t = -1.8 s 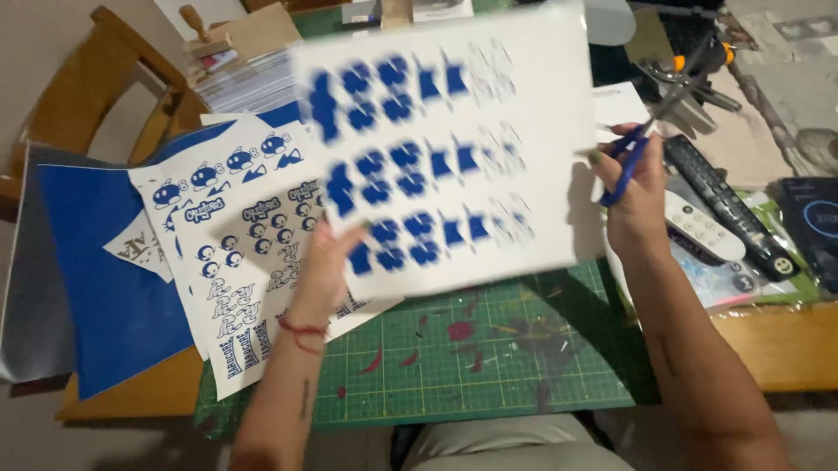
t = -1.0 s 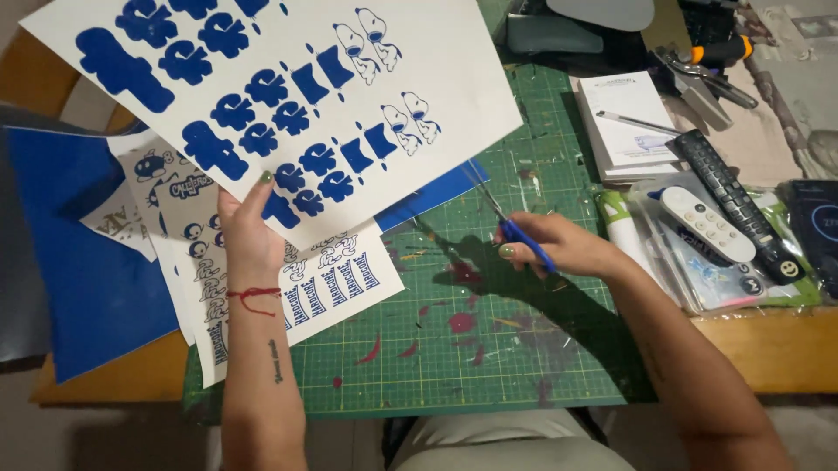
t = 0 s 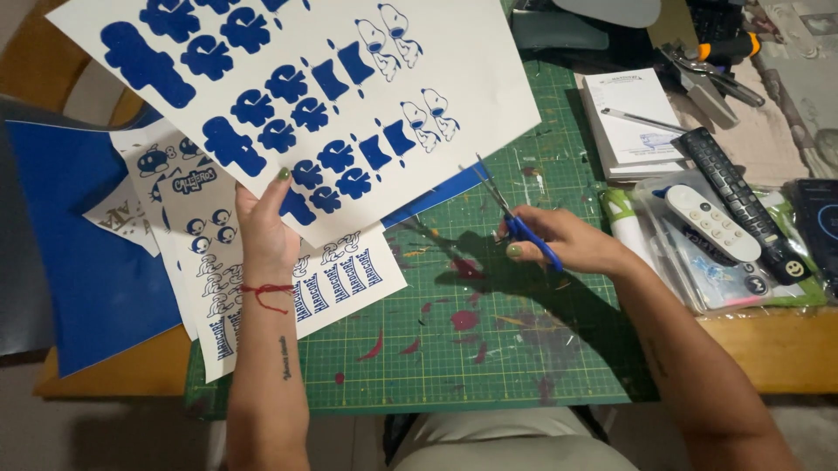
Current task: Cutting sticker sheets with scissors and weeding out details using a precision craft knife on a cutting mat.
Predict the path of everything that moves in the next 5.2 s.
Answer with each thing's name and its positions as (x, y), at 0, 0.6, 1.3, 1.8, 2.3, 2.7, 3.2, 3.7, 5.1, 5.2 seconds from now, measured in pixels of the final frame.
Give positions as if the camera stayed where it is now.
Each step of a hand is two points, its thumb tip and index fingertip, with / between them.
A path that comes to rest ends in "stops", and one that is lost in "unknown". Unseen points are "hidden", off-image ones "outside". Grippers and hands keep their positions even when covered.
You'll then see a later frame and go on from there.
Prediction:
white sticker sheet with blue Snoopy and flower designs: (308, 102) (329, 108) (323, 103) (336, 107) (344, 107) (360, 115) (359, 112) (387, 125) (432, 158) (433, 160)
blue-handled scissors: (509, 215) (515, 203) (516, 200) (519, 196) (520, 192) (524, 192) (523, 195) (529, 193) (533, 169) (534, 166)
left hand: (286, 169)/(269, 141) (302, 173)/(284, 143) (297, 174)/(277, 140) (309, 179)/(292, 144) (316, 182)/(301, 147) (326, 186)/(315, 150) (322, 186)/(310, 150) (336, 198)/(333, 163) (377, 209)/(372, 196) (378, 210)/(372, 199)
right hand: (504, 248)/(503, 239) (507, 235)/(506, 227) (510, 237)/(510, 229) (512, 235)/(515, 226) (513, 232)/(515, 221) (511, 228)/(511, 221) (515, 234)/(512, 225) (516, 236)/(513, 217) (525, 221)/(520, 197) (527, 226)/(521, 192)

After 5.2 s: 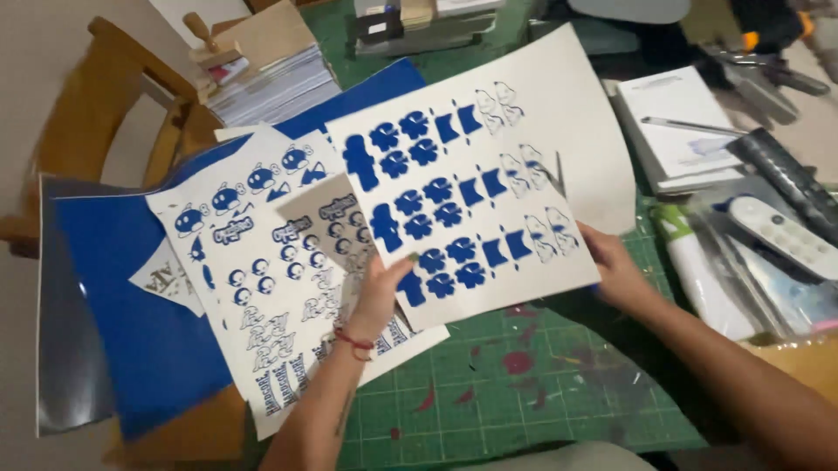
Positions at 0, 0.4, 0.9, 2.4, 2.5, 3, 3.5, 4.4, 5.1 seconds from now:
white sticker sheet with blue Snoopy and flower designs: (461, 199) (447, 202) (459, 182) (415, 181) (415, 183) (439, 196) (446, 194) (469, 215) (468, 221)
blue-handled scissors: (566, 200) (563, 238) (571, 199) (542, 248) (541, 245) (554, 235) (560, 222) (581, 204) (585, 208)
left hand: (408, 252)/(402, 240) (410, 263)/(403, 245) (415, 233)/(411, 222) (364, 236)/(364, 230) (364, 234)/(363, 227) (381, 239)/(379, 228) (387, 249)/(387, 232) (408, 256)/(414, 244) (400, 271)/(405, 246)
right hand: (563, 261)/(553, 227) (558, 271)/(541, 242) (563, 276)/(556, 250) (532, 279)/(525, 274) (534, 280)/(533, 271) (545, 274)/(534, 259) (543, 263)/(535, 245) (549, 250)/(546, 232) (556, 267)/(550, 247)

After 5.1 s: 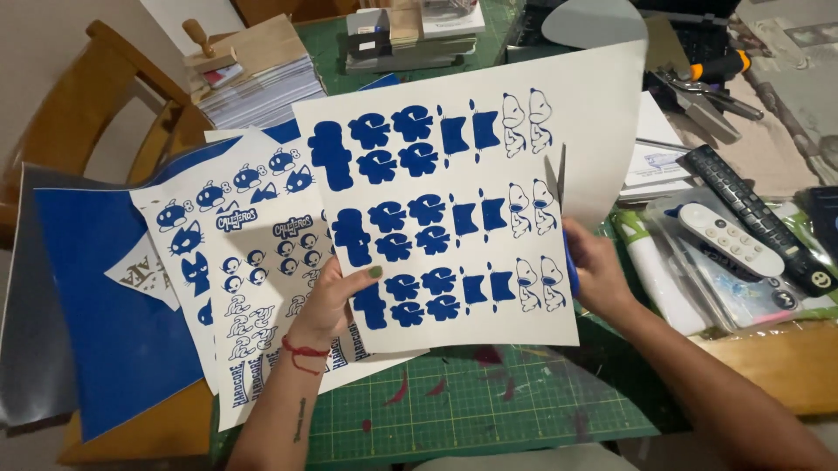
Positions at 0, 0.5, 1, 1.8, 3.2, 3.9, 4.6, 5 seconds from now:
white sticker sheet with blue Snoopy and flower designs: (448, 220) (446, 229) (441, 233) (447, 236) (445, 237) (450, 244) stops
blue-handled scissors: (560, 203) (554, 205) (547, 197) (551, 188) (545, 175) (553, 175) (552, 181) (551, 186)
left hand: (381, 271)/(386, 246) (384, 262)/(391, 246) (372, 262)/(378, 243) (381, 271)/(392, 247) (373, 266)/(388, 247) (371, 270)/(386, 249) (357, 258)/(365, 240) (360, 271)/(368, 261)
right hand: (534, 261)/(528, 242) (530, 259)/(529, 232) (529, 255)/(526, 238) (533, 249)/(528, 235) (533, 249)/(525, 237) (533, 243)/(527, 227) (534, 246)/(527, 222) (530, 238)/(526, 225)

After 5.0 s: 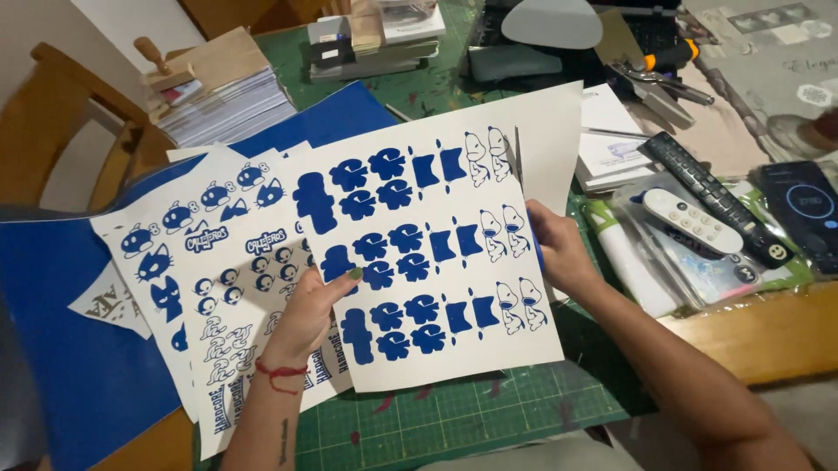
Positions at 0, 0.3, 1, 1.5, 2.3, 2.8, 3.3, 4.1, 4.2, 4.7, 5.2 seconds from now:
white sticker sheet with blue Snoopy and flower designs: (426, 249) (425, 248) (432, 263) (332, 206) (312, 196) (298, 199) (313, 197) (487, 296) stops
blue-handled scissors: (521, 183) (520, 171) (540, 202) (569, 183) (652, 244) hidden hidden (510, 164) (504, 161) (497, 139) (599, 110)
left hand: (340, 282)/(347, 270) (350, 274)/(359, 260) (355, 283)/(366, 267) (291, 268)/(286, 256) (282, 250)/(263, 237) (281, 254)/(261, 247) (289, 238)/(273, 236) (435, 430)/(465, 422) (443, 438)/(459, 424) (414, 265)/(396, 214) (410, 250)/(405, 232)
right hand: (504, 236)/(499, 223) (506, 235)/(501, 225) (508, 223)/(507, 212) (532, 231)/(551, 194) (642, 235)/(642, 235) unknown

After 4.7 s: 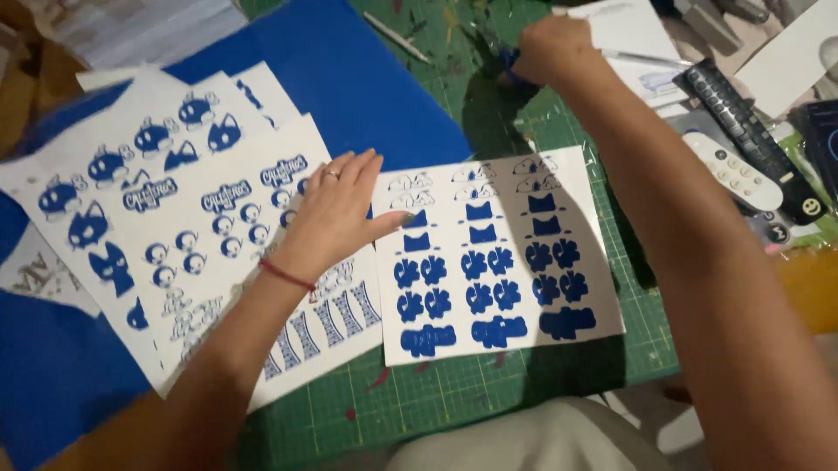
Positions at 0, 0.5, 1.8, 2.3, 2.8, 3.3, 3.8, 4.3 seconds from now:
white sticker sheet with blue Snoopy and flower designs: (492, 254) (485, 251) (466, 291) (466, 292) (469, 292) (473, 295) (464, 299) (477, 305)
blue-handled scissors: (504, 58) (644, 18) (616, 53) (616, 53) (616, 53) (616, 53) (616, 53) hidden
silver craft knife: (397, 38) (397, 38) (397, 38) (405, 35) (411, 38) (411, 56) (428, 128) (455, 249)
left hand: (406, 218)/(381, 156) (399, 198)/(392, 176) (366, 251)/(382, 211) (367, 253)/(380, 214) (368, 256)/(382, 214) (366, 261)/(379, 228) (370, 266)/(379, 252) (384, 267)/(394, 237)
right hand: (505, 72)/(538, 66) (640, 49)/(660, 24) (424, 96)/(403, 73) (426, 93)/(421, 68) (433, 71)/(430, 60) (441, 61)/(441, 57) (480, 110)/(467, 105) (451, 253)/(440, 268)

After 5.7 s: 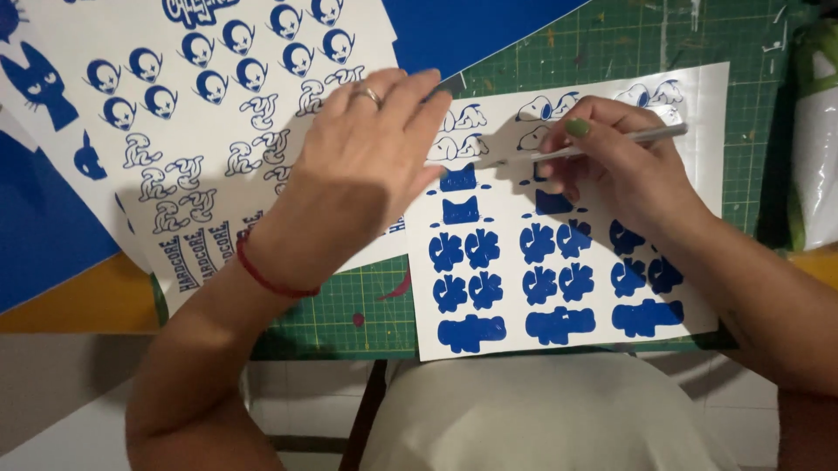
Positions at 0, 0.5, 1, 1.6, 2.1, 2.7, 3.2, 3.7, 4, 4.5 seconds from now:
silver craft knife: (584, 148) (588, 151) (611, 142) (599, 172) (598, 169) (592, 164) stops
left hand: (445, 171)/(447, 92) (445, 194)/(456, 157) (471, 230)/(472, 131) (441, 157)/(450, 104) (441, 164)/(463, 121) (443, 163)/(462, 128) (443, 161)/(462, 126) (459, 179)/(475, 165) (455, 190)/(479, 171) (449, 192)/(478, 174)
right hand: (569, 124)/(554, 150) (564, 127)/(550, 158) (599, 124)/(572, 147) (594, 143)/(578, 177) (576, 136)/(573, 171) (567, 130)/(567, 168) (568, 127)/(562, 167) stops

